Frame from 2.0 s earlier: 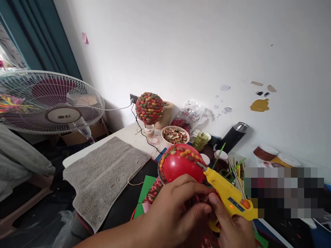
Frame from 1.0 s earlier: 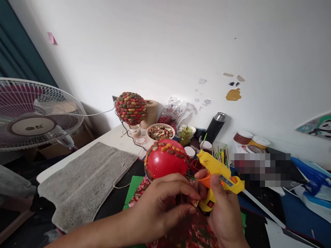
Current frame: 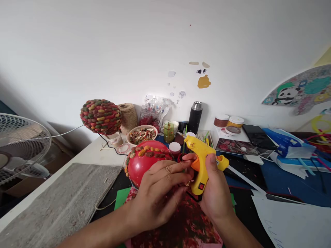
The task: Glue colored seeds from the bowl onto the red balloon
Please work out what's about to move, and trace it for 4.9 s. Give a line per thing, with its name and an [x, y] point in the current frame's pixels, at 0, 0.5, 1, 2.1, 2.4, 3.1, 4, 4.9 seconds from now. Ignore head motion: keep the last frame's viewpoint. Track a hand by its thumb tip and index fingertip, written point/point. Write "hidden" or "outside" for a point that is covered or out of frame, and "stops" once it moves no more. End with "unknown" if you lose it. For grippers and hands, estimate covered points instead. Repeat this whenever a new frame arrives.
yellow hot glue gun: [204, 153] [202, 153] [197, 162] [190, 167] stops
olive-brown painted seed shell: [188, 183] [165, 163] [145, 145] [154, 149] stops
left hand: [182, 186]/[193, 181] [194, 211]/[215, 207] [146, 147]/[143, 140] [153, 152]/[152, 146] [154, 152]/[155, 147] [155, 152]/[155, 149] [155, 152]/[155, 150] [153, 153]/[150, 150]
right hand: [207, 149]/[187, 156] [209, 149]/[185, 159] [191, 161]/[175, 171] [182, 169]/[171, 184] [181, 169]/[172, 186] [185, 168]/[176, 190] [183, 168]/[177, 193] [184, 166]/[177, 190]

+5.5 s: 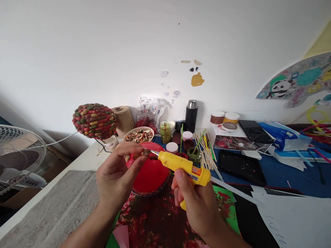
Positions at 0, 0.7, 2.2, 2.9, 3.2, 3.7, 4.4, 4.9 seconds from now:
yellow hot glue gun: [183, 167] [181, 167] [187, 164] [184, 165] [182, 166] [180, 168] [177, 172] [175, 172]
olive-brown painted seed shell: [145, 152] [145, 152] [121, 154] [120, 157] [125, 158] [129, 157] stops
left hand: [145, 155]/[142, 152] [144, 154]/[140, 150] [119, 156]/[116, 154] [119, 158]/[117, 155] [125, 158]/[128, 156] [129, 157]/[129, 159] [130, 157]/[134, 159] [127, 157]/[132, 157]
right hand: [177, 167]/[173, 191] [175, 167]/[172, 191] [179, 163]/[172, 182] [175, 168]/[168, 184] [173, 169]/[166, 185] [171, 171]/[163, 184] [167, 174]/[169, 197] [167, 176]/[166, 196]

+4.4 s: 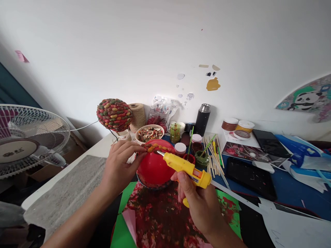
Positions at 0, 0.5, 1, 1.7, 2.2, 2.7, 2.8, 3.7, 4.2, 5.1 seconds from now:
yellow hot glue gun: [186, 169] [185, 169] [185, 169] [199, 155] [196, 155] [193, 157] [193, 157] [185, 162] [184, 163] [180, 165]
red balloon partly covered with seeds: [156, 163] [156, 163] [156, 163] [156, 162] [161, 156] [161, 155] [161, 155] [155, 160] stops
left hand: [144, 150]/[146, 152] [141, 150]/[145, 151] [140, 151]/[144, 151] [144, 171]/[138, 140] [153, 157]/[147, 135] [150, 148]/[148, 136] [150, 148]/[149, 136] [144, 148]/[140, 138] [162, 166]/[151, 154] [145, 157]/[147, 160]
right hand: [178, 169]/[176, 191] [179, 171]/[174, 190] [178, 171]/[175, 192] [192, 152]/[186, 164] [190, 153]/[184, 164] [190, 155]/[180, 164] [190, 155]/[181, 164] [182, 161]/[171, 170] [180, 164]/[169, 171] [176, 166]/[165, 169]

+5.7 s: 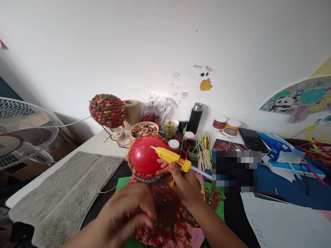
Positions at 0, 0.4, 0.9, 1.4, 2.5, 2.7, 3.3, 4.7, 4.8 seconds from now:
yellow hot glue gun: [173, 158] [175, 158] [183, 158] [179, 162] [174, 168] [173, 169] [169, 170] [175, 164] [182, 158]
orange-red painted seed shell: hidden hidden hidden hidden hidden hidden hidden [144, 122] [149, 126]
left hand: [153, 216]/[152, 226] [105, 149]/[115, 159] [132, 125]/[132, 126] [142, 129]/[141, 125] [144, 127]/[142, 123] [144, 124]/[142, 122] [143, 125]/[142, 123] [145, 123]/[144, 122] [151, 127]/[148, 125]
right hand: [169, 159]/[158, 164] [171, 159]/[161, 165] [178, 158]/[169, 166] [173, 163]/[164, 168] [167, 172]/[159, 173] [165, 172]/[159, 174] [160, 175]/[154, 177] [168, 165]/[159, 173] [174, 158]/[165, 166]

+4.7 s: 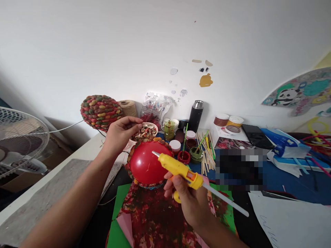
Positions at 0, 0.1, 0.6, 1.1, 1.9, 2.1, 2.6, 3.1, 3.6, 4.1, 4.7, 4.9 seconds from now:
yellow hot glue gun: [180, 169] [188, 163] [207, 155] [205, 156] [200, 157] [199, 154] [207, 150] [209, 151] [208, 148] [201, 158] [191, 162] [190, 163]
orange-red painted seed shell: [142, 124] [149, 128] [192, 156] [187, 161] [183, 163] [178, 160] [186, 173] [190, 186] [188, 207] [153, 138] [158, 141] [159, 142]
left hand: [144, 125]/[142, 124] [151, 129]/[148, 127] [199, 157]/[190, 158] [193, 163]/[185, 160] [186, 169]/[185, 161] [183, 166]/[183, 159] [184, 175]/[194, 173] [187, 187]/[196, 188] [190, 210]/[200, 208] [156, 139]/[151, 134] [159, 142]/[154, 137] [161, 144]/[157, 139]
right hand: [173, 173]/[163, 180] [180, 164]/[169, 172] [191, 153]/[185, 156] [185, 155]/[184, 156] [187, 157]/[180, 168] [199, 153]/[180, 164] [210, 148]/[186, 151] [213, 148]/[187, 154] [214, 144]/[190, 151] [200, 157]/[179, 167] [187, 164]/[172, 176] [186, 165]/[173, 178]

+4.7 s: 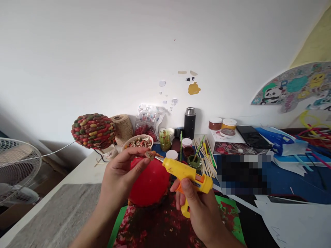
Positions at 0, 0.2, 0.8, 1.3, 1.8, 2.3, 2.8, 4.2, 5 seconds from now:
left hand: [150, 157]/[146, 151] [152, 158]/[149, 153] [154, 160]/[151, 156] [154, 161]/[152, 157] [153, 162]/[153, 157] [152, 161]/[151, 157] [151, 161]/[150, 158] [149, 159]/[144, 156] [150, 160]/[145, 157]
right hand: [181, 178]/[168, 193] [180, 178]/[169, 194] [182, 176]/[173, 198] [182, 175]/[174, 199] [181, 175]/[176, 201] [181, 175]/[176, 200] [181, 173]/[177, 199] [179, 173]/[177, 200] [179, 176]/[176, 204]

